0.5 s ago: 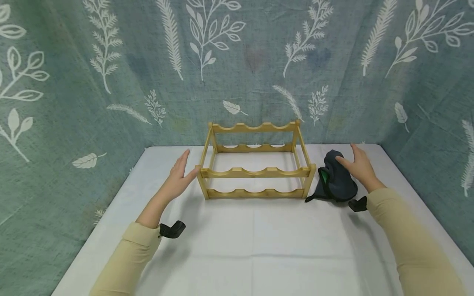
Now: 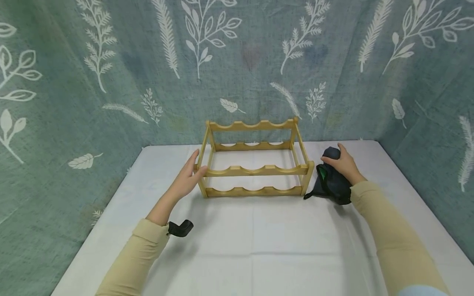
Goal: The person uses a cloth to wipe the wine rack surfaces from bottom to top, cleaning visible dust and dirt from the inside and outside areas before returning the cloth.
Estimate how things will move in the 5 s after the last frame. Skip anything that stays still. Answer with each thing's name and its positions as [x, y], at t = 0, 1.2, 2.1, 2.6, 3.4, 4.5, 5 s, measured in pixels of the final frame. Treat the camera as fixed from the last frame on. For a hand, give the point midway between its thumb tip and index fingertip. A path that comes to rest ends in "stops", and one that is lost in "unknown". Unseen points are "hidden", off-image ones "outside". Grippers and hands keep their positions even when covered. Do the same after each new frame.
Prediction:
dark gray cloth: [333, 178] [335, 177] [323, 194] [313, 209] [311, 212] [267, 216] [246, 213]
right hand: [321, 149] [326, 147] [305, 167] [289, 185] [288, 195] [238, 197] [217, 197]

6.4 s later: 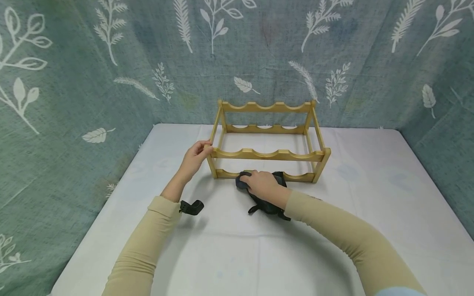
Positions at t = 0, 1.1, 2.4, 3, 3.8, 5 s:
dark gray cloth: [263, 200] [317, 204] [261, 198] [250, 199] [279, 203] [332, 207]
right hand: [236, 184] [291, 185] [232, 179] [222, 182] [252, 185] [306, 188]

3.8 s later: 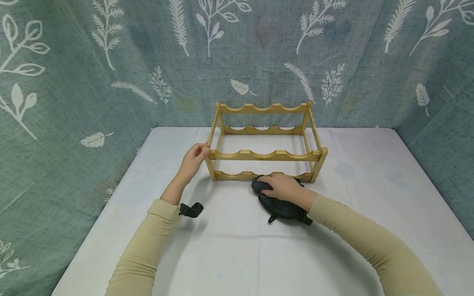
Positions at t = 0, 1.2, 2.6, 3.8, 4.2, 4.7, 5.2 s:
dark gray cloth: [277, 203] [330, 206] [338, 198] [340, 194] [335, 203] [341, 194] [340, 185]
right hand: [251, 186] [304, 187] [310, 183] [312, 176] [306, 187] [312, 177] [314, 165]

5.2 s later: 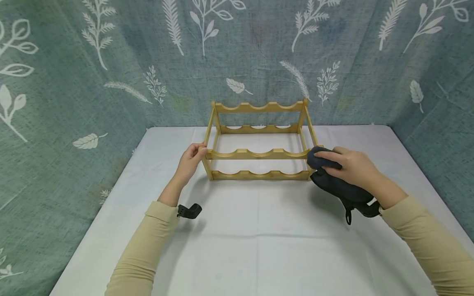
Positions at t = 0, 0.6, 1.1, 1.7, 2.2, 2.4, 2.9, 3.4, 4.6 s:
dark gray cloth: [337, 183] [302, 184] [279, 182] [247, 181] [234, 180] [245, 178] [283, 181] [315, 188] [235, 185]
right hand: [311, 163] [279, 166] [255, 164] [223, 165] [210, 163] [222, 164] [259, 165] [296, 167] [213, 170]

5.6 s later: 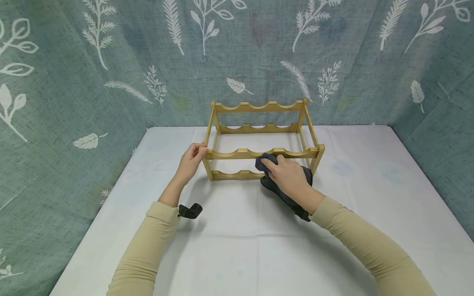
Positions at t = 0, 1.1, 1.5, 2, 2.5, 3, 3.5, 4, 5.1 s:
dark gray cloth: [278, 184] [323, 186] [326, 181] [319, 195] [311, 194] [281, 185] [317, 175] [339, 168] [331, 183]
left hand: [199, 148] [199, 149] [198, 149] [199, 148] [199, 148] [198, 148] [199, 148] [199, 148] [189, 142]
right hand: [256, 166] [306, 162] [308, 156] [299, 171] [287, 172] [258, 166] [295, 150] [322, 140] [306, 162]

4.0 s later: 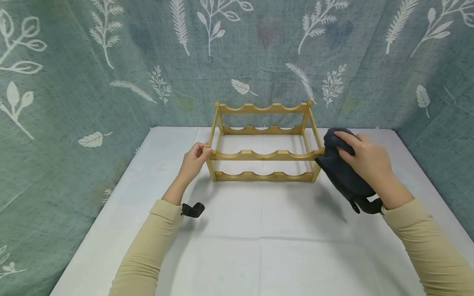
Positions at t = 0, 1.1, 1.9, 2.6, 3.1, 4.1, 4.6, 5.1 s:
dark gray cloth: [344, 171] [335, 186] [331, 137] [249, 154] [243, 159] [267, 157] [303, 160] [296, 160]
wooden wine rack: [267, 143] [261, 149] [262, 155] [264, 163] stops
left hand: [203, 149] [194, 142] [193, 152] [198, 171] stops
right hand: [327, 142] [310, 164] [304, 111] [222, 143] [218, 152] [246, 152] [288, 148] [281, 149]

